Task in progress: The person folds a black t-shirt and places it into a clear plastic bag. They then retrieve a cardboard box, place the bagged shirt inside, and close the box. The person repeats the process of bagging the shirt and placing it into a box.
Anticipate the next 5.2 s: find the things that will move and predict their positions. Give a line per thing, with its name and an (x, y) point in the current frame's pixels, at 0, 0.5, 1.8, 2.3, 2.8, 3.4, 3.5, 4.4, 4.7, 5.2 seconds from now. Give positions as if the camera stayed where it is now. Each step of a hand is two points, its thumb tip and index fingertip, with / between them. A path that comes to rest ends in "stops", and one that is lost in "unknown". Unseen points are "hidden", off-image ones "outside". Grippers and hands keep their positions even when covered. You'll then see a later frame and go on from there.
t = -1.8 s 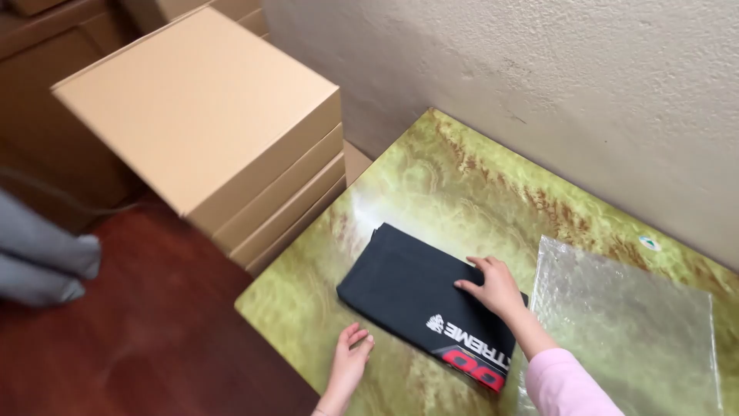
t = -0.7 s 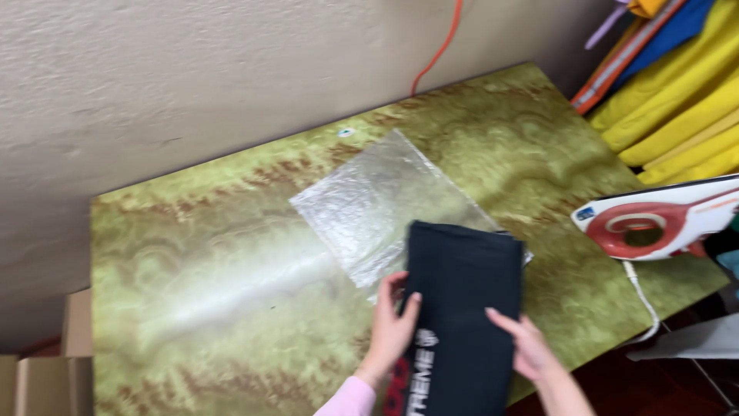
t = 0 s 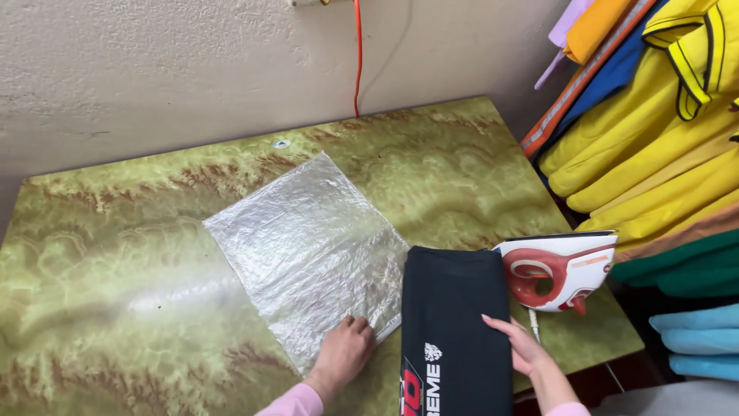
folded black t-shirt: (456, 335) (446, 326) (392, 331) (385, 333) (348, 307) (293, 310) (286, 314) (192, 348) (170, 348) (189, 374)
clear plastic bag: (309, 257) (310, 252) (286, 247) (310, 243) (268, 268) (219, 309) (209, 317) (92, 397) outside outside
left hand: (372, 340)/(367, 336) (381, 273)/(381, 277) (375, 282)/(376, 266) (312, 365)/(304, 354) (321, 374)/(322, 368) outside/(288, 410) outside/(286, 415) outside outside outside
right hand: (484, 319)/(479, 314) (473, 313)/(471, 306) (388, 288)/(380, 302) (421, 338)/(415, 309) (362, 287)/(354, 270) (308, 291)/(301, 272) (301, 293)/(294, 274) (213, 330)/(210, 337) (200, 330)/(198, 340) outside

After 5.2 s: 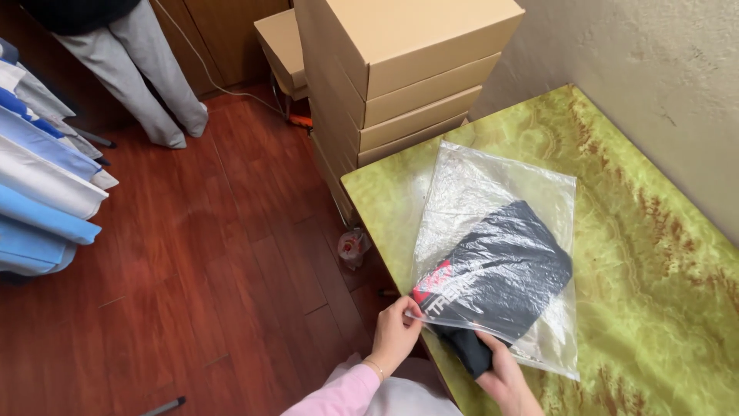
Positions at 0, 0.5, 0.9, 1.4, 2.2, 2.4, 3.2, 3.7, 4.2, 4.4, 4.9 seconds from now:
folded black t-shirt: (497, 281) (493, 230) (466, 254) (452, 251) (443, 242) (470, 256) (455, 226) (449, 220) (448, 219) (440, 210) (441, 209)
clear plastic bag: (497, 254) (495, 255) (471, 273) (462, 268) (447, 245) (464, 248) (452, 259) (446, 259) (454, 263) (456, 261) (460, 257)
left hand: (421, 318)/(417, 322) (444, 346)/(440, 346) (419, 339)/(412, 314) (419, 319)/(416, 334) (394, 313)/(387, 299) (396, 308)/(388, 289) (395, 314)/(401, 311) (386, 318)/(392, 319) (386, 318)/(391, 321) (411, 335)/(405, 334) (414, 327)/(408, 330)
right hand: (474, 329)/(466, 324) (444, 272)/(448, 268) (432, 303)/(414, 311) (429, 286)/(421, 267) (396, 277)/(391, 248) (406, 269)/(412, 240) (380, 230)/(391, 215) (385, 217)/(385, 194) (401, 229)/(420, 224) (403, 228)/(423, 234) (415, 249)/(419, 217)

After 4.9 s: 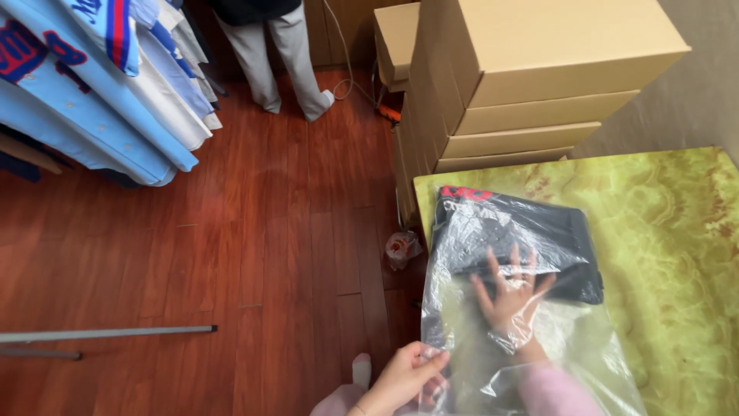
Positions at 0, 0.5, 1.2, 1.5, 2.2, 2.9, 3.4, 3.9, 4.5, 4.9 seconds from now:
folded black t-shirt: (515, 245) (500, 226) (506, 238) (503, 238) (515, 277) (516, 280) (521, 284) (511, 269) (504, 275) (483, 319)
clear plastic bag: (522, 303) (516, 303) (485, 316) (482, 306) (482, 329) (491, 329) (494, 329) (489, 335) (485, 324) (492, 324)
left hand: (450, 356)/(441, 356) (447, 376)/(433, 380) (394, 371)/(390, 360) (423, 379)/(413, 324) outside outside (381, 407)/(375, 405) (399, 316)/(415, 275) (411, 301)/(425, 296) (421, 272)/(416, 284)
right hand: (473, 276)/(488, 245) (492, 274)/(493, 272) outside outside outside outside outside (581, 400)/(596, 370) (551, 382)/(541, 374) (566, 374)/(546, 398)

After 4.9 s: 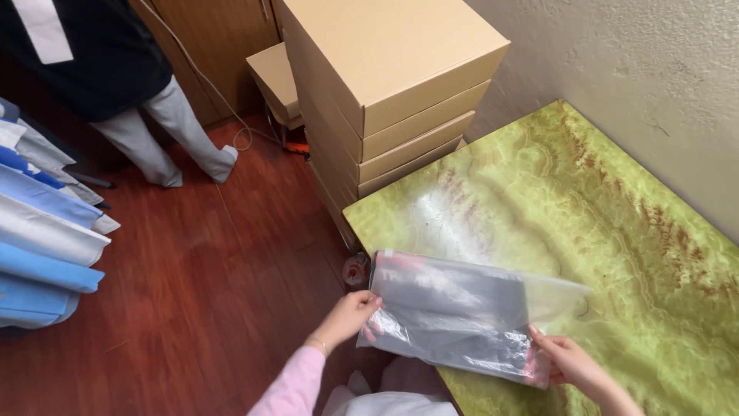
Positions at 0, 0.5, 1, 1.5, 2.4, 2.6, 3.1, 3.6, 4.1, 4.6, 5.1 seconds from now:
folded black t-shirt: (450, 314) (443, 307) (442, 308) (445, 302) (441, 310) (440, 312) (497, 245) (487, 282) (487, 281) (486, 283) (475, 292)
clear plastic bag: (460, 314) (446, 307) (444, 307) (445, 299) (442, 307) (442, 309) (497, 251) (486, 285) (486, 284) (486, 286) (475, 295)
left hand: (381, 298)/(381, 311) (361, 317)/(362, 318) (370, 279)/(360, 273) (429, 279)/(419, 247) (382, 252)/(366, 262) (378, 251)/(370, 260) (408, 259)/(416, 250) (433, 291)/(439, 277) (483, 283)/(473, 246) (475, 280)/(463, 246) (390, 296)/(388, 298)
right hand: (532, 329)/(526, 358) (529, 315)/(525, 338) (520, 288)/(543, 279) (449, 277)/(458, 250) (511, 257)/(526, 263) (512, 258)/(517, 265) (602, 288)/(600, 277) (550, 305)/(557, 291) (500, 268)/(509, 245) (501, 271)/(513, 248) (539, 343)/(548, 342)

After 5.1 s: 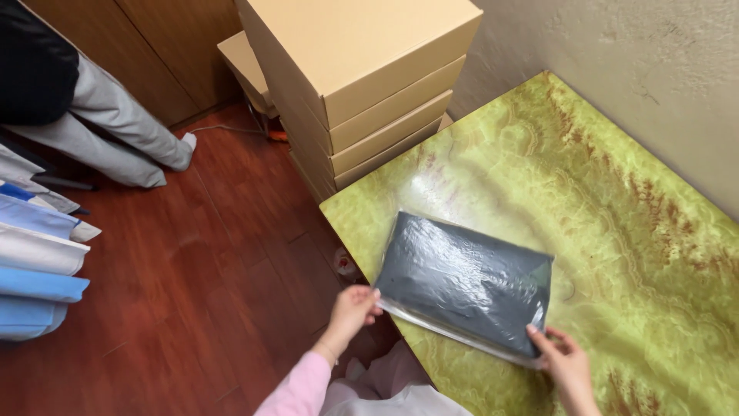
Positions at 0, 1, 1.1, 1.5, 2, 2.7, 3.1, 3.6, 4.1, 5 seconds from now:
folded black t-shirt: (464, 283) (437, 217) stops
clear plastic bag: (464, 287) (436, 217) stops
flat brown cardboard box: hidden hidden hidden hidden hidden hidden (384, 68) (384, 68) (384, 68) (416, 120)
left hand: (377, 292)/(376, 293) (188, 294)/(193, 280) (138, 305)/(146, 288) (49, 323)/(60, 308) outside/(5, 171) (5, 26)/(19, 30) outside outside (307, 23)/(311, 29) (355, 59)/(358, 65)
right hand: (531, 330)/(541, 327) (413, 214)/(413, 211) (371, 190)/(371, 188) (237, 181)/(238, 179) (171, 95)/(173, 97) outside outside outside/(281, 2) (341, 66)/(348, 77) (392, 106)/(392, 110)

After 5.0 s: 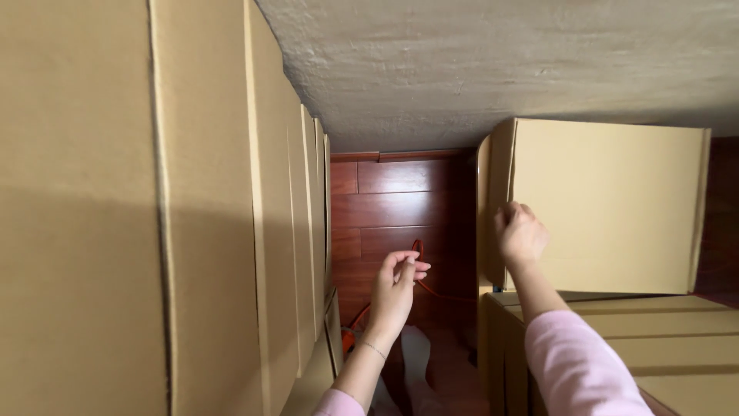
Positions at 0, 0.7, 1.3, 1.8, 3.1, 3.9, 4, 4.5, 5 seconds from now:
flat brown cardboard box: (606, 208) (602, 222) hidden hidden hidden hidden hidden hidden hidden
left hand: (410, 259)/(419, 255) outside/(446, 353) unknown
right hand: (498, 212)/(506, 218) (604, 349)/outside unknown

